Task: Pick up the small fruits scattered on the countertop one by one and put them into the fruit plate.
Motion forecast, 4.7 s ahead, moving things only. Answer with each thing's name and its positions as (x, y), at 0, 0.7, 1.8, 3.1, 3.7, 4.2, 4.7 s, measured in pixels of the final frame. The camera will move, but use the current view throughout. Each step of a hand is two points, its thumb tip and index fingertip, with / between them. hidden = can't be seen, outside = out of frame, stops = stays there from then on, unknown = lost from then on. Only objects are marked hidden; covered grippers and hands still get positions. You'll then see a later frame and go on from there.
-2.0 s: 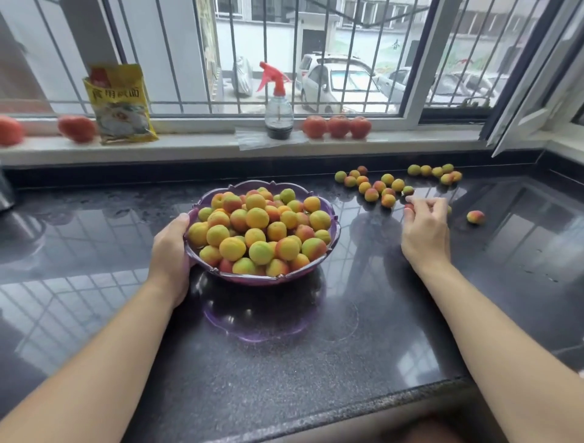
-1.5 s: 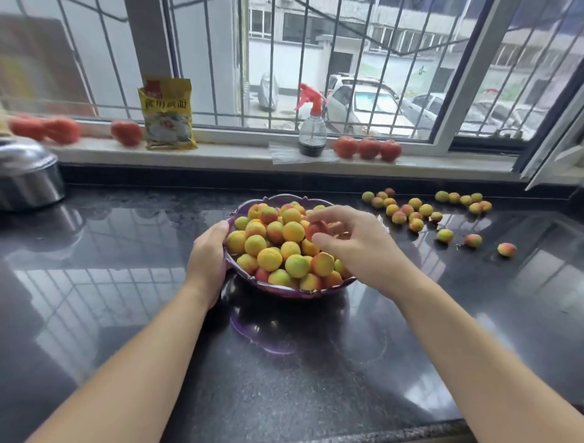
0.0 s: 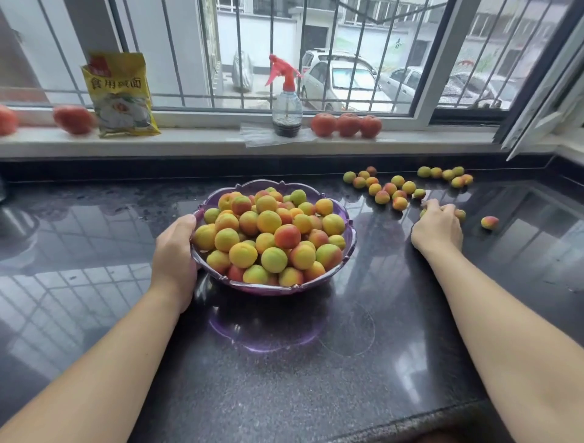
green apricot: (424, 214) (384, 190) (306, 234) stops
yellow apricot: (400, 204) (400, 204) (400, 204) (381, 198) (327, 216) (289, 216) (291, 217)
left hand: (193, 216)/(214, 217) (193, 218)/(216, 219) (190, 212)/(217, 219) (199, 220)/(212, 222) (197, 219)/(210, 223) (199, 220)/(212, 232) (198, 218)/(210, 234)
right hand: (426, 218)/(428, 205) (376, 194)/(388, 183) (333, 213)/(324, 203) (376, 201)/(379, 187) (329, 228)/(326, 204) (295, 217)/(285, 204) (393, 221)/(388, 212)

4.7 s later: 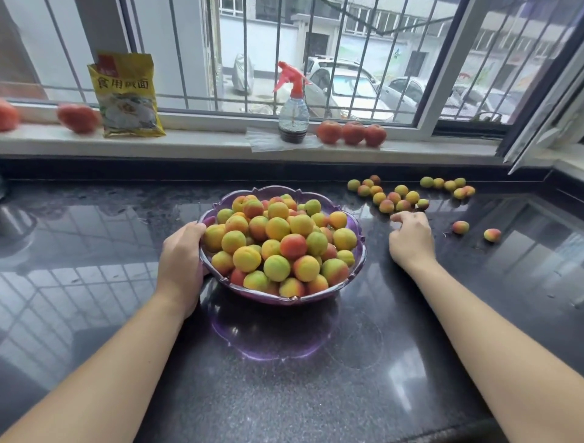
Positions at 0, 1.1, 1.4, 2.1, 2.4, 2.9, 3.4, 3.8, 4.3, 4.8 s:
green and blush apricot: (386, 206) (384, 193) (360, 212) (341, 238) stops
orange-yellow apricot: (379, 198) (379, 198) (379, 198) (379, 198) (379, 198) (379, 198) (379, 198) (374, 201) (349, 200) (334, 218)
left hand: (206, 223)/(217, 240) (206, 223)/(221, 231) (206, 225)/(221, 229) (207, 225)/(222, 229) (207, 226)/(220, 228) (204, 223)/(220, 231) (208, 225)/(220, 235) (206, 224)/(221, 232) (205, 222)/(217, 237) (206, 223)/(218, 236)
right hand: (399, 230)/(393, 221) (382, 199)/(382, 181) (363, 217)/(365, 188) (343, 243)/(338, 227) (344, 237)/(339, 222) (385, 217)/(383, 202) (374, 202)/(382, 196) (374, 202)/(380, 195) (347, 202)/(352, 192) (333, 221)/(334, 209)

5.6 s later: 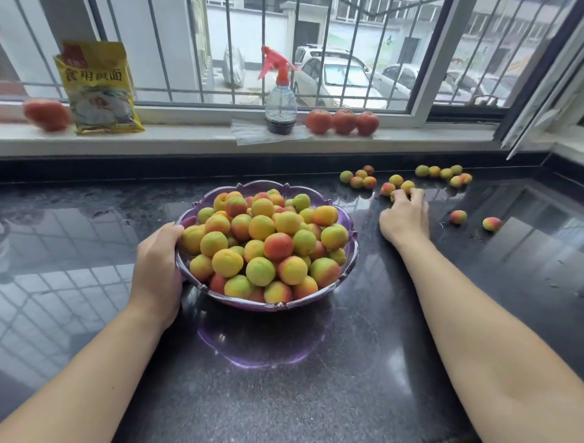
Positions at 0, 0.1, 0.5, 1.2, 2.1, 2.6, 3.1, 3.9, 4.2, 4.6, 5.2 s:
yellow apricot: (395, 195) (395, 195) (401, 194) (321, 183) (303, 215) stops
red-orange apricot: (387, 189) (387, 189) (387, 189) (387, 189) (387, 189) (387, 189) (387, 186) (339, 169) (287, 199) (228, 233) (242, 222)
left hand: (183, 225)/(200, 230) (183, 226)/(200, 229) (184, 226)/(201, 230) (182, 224)/(199, 238) (181, 222)/(199, 236) (183, 226)/(201, 236) (182, 227)/(202, 231) (182, 224)/(198, 237) (183, 225)/(201, 239) (177, 221)/(200, 237) (182, 224)/(198, 243)
right hand: (392, 210)/(393, 198) (386, 207)/(388, 198) (384, 207)/(390, 198) (320, 188)/(323, 178) (385, 203)/(377, 199) (373, 199)/(372, 189) (377, 196)/(381, 190) (335, 178)/(333, 160) (251, 202)/(221, 189) (222, 239)/(223, 223) (334, 155)/(330, 147)

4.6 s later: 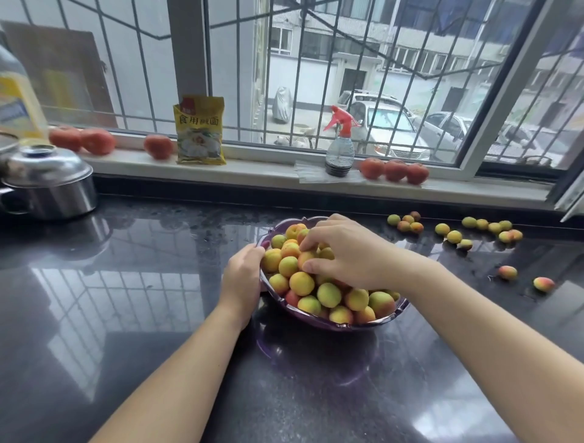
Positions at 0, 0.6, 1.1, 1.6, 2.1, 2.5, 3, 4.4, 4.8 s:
orange apricot: (416, 227) (416, 227) (416, 227) (416, 227) (416, 227) (417, 228) (405, 221) (372, 260) (372, 260)
left hand: (262, 244)/(273, 259) (264, 247)/(271, 264) (251, 262)/(271, 264) (270, 232)/(291, 233) (287, 227)/(312, 231) (286, 226)/(312, 231) (284, 229)/(307, 234) (280, 229)/(303, 228) (279, 229)/(297, 222)
right hand: (301, 263)/(300, 250) (396, 205)/(391, 197) (388, 246)/(371, 241) (427, 254)/(415, 250) (418, 238)/(419, 216) (418, 229)/(421, 222) (412, 228)/(408, 208) (414, 241)/(409, 233) (399, 231)/(398, 224)

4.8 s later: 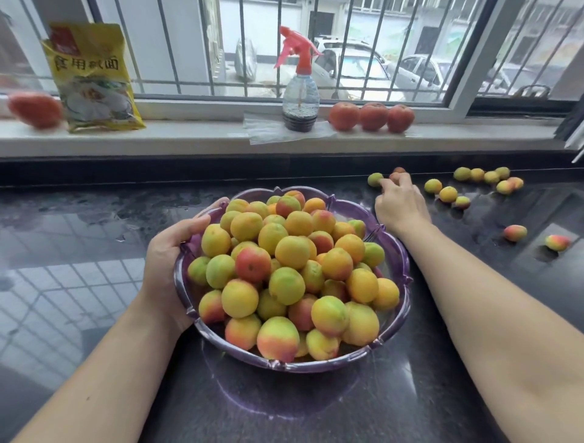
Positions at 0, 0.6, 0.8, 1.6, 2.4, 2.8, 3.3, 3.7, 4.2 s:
green and blush apricot: (390, 188) (393, 188) (396, 174) (326, 238) stops
small red apricot: (398, 180) (398, 180) (398, 180) (398, 180) (398, 180) (400, 180) (402, 180) (413, 175) (344, 192)
left hand: (212, 217)/(240, 202) (210, 216)/(244, 207) (210, 216)/(239, 203) (211, 217)/(243, 204) (211, 218)/(240, 202) (212, 218)/(239, 201) (211, 219)/(239, 206) (211, 218)/(248, 216) (213, 218)/(250, 215)
right hand: (382, 195)/(380, 185) (394, 186)/(392, 176) (391, 177)/(390, 165) (305, 231)/(320, 222) (416, 189)/(406, 180) (397, 194)/(400, 172) (403, 181)/(411, 177) (410, 173)/(413, 166) (348, 202)/(335, 184)

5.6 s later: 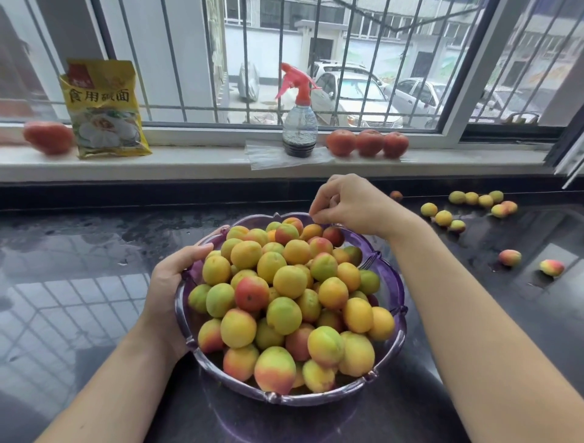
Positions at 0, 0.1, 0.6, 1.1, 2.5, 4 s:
small green apricot: hidden hidden hidden (370, 204) (308, 229) (310, 229)
right hand: (315, 217)/(310, 214) (316, 216)/(309, 216) (365, 186)/(359, 191) (366, 206)/(369, 194) (308, 220)/(303, 219) (441, 214)/(458, 216)

